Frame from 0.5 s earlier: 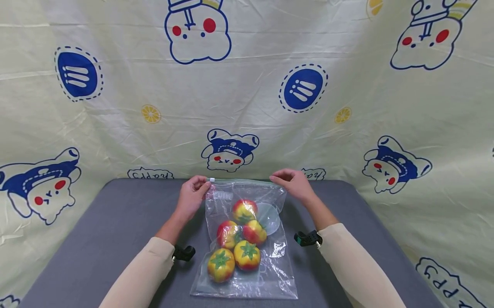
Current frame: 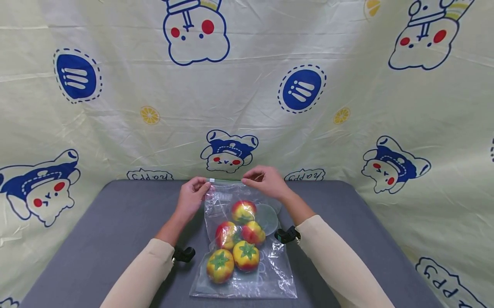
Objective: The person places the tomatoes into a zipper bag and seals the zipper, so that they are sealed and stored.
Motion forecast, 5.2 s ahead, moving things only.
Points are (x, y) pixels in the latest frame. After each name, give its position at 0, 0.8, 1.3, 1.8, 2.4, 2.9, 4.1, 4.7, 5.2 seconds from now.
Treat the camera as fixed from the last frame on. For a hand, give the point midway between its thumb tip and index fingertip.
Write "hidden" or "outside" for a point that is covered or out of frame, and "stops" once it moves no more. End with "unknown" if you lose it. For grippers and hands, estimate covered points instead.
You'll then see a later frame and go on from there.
right hand: (252, 181) (228, 180) (224, 183) (224, 185) (228, 184) (234, 185) (254, 187) (258, 187) (265, 187)

